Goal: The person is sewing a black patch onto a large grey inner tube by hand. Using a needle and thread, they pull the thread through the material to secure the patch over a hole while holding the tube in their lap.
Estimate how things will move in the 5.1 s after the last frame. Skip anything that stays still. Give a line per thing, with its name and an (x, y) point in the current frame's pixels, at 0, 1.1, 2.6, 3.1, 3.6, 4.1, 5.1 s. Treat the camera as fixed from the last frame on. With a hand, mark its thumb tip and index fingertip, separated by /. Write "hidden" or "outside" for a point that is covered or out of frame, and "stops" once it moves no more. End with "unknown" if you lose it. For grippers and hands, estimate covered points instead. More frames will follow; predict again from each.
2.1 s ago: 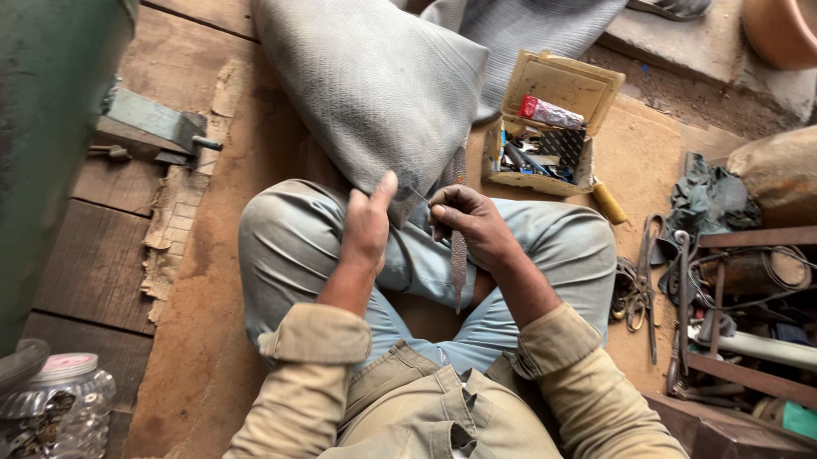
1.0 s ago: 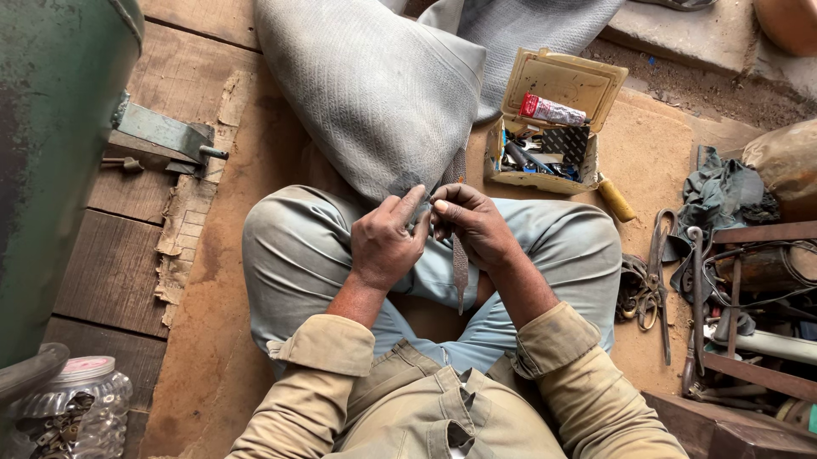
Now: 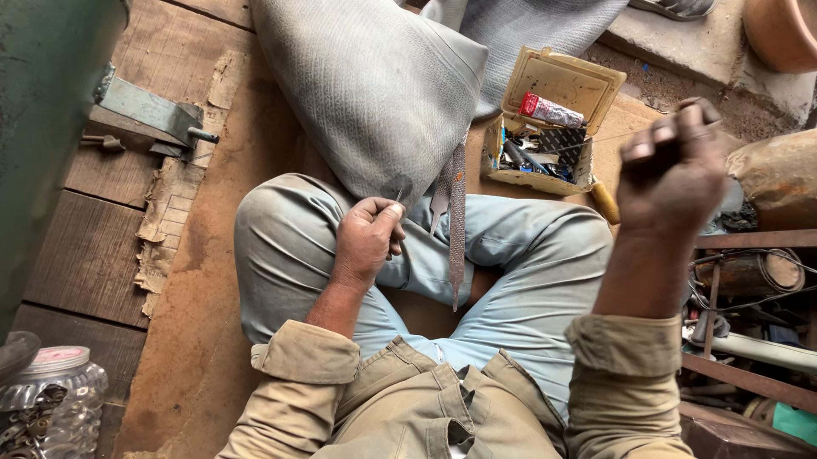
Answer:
sewing needle with thread: (710, 125) (385, 178) (432, 140) (412, 131) (551, 112) (808, 140) (489, 182)
left hand: (399, 208)/(404, 214) (388, 205)/(394, 208) (388, 209)/(348, 181) (401, 227)/(342, 191) (401, 220)/(380, 188) (421, 192)/(416, 183) (342, 121)/(348, 125)
right hand: (693, 115)/(687, 110) (391, 181)/(393, 172) (444, 135)/(434, 144) (417, 117)/(413, 119) (577, 103)/(573, 98) (803, 139)/(786, 115) (506, 185)/(498, 174)

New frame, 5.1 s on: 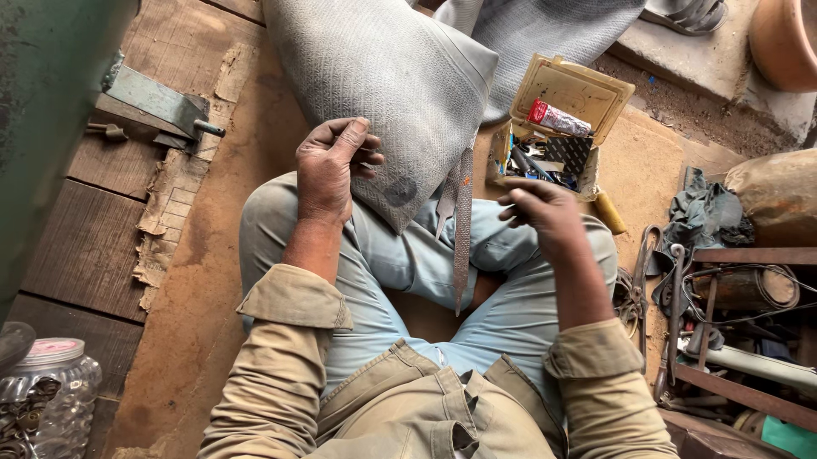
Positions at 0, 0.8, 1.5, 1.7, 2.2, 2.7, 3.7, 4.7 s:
large grey inner tube: (383, 92) (383, 92) (384, 83) (383, 78) (383, 83) (381, 85) (384, 82) (403, 89)
sewing needle with thread: (502, 186) (434, 156) (402, 133) (390, 120) (372, 111) (375, 105) (386, 90) (709, 104)
left hand: (361, 119)/(366, 123) (381, 145)/(362, 107) (409, 204)/(383, 188) (408, 195)/(374, 177) (404, 202)/(393, 177) (404, 202)/(395, 180) (405, 204)/(393, 185) (450, 195)/(451, 172)
right hand: (519, 190)/(511, 179) (440, 151)/(431, 167) (402, 103)/(407, 126) (387, 99)/(401, 127) (368, 102)/(382, 123) (372, 95)/(383, 115) (388, 79)/(394, 102) (723, 108)/(689, 116)

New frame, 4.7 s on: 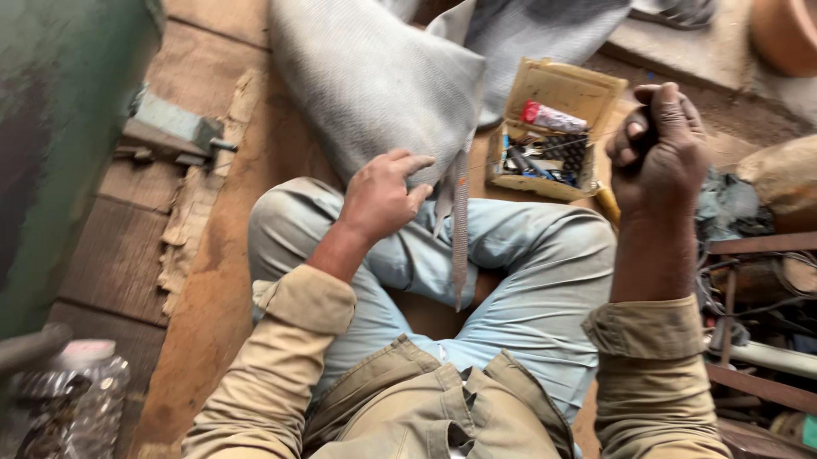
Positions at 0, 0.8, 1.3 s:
sewing needle with thread: (664, 84) (712, 102) (434, 195)
left hand: (427, 187)/(427, 166) (404, 143)/(402, 146) (390, 131)/(393, 136)
right hand: (677, 87)/(647, 97) (723, 112)/(720, 96) (444, 195)/(443, 189)

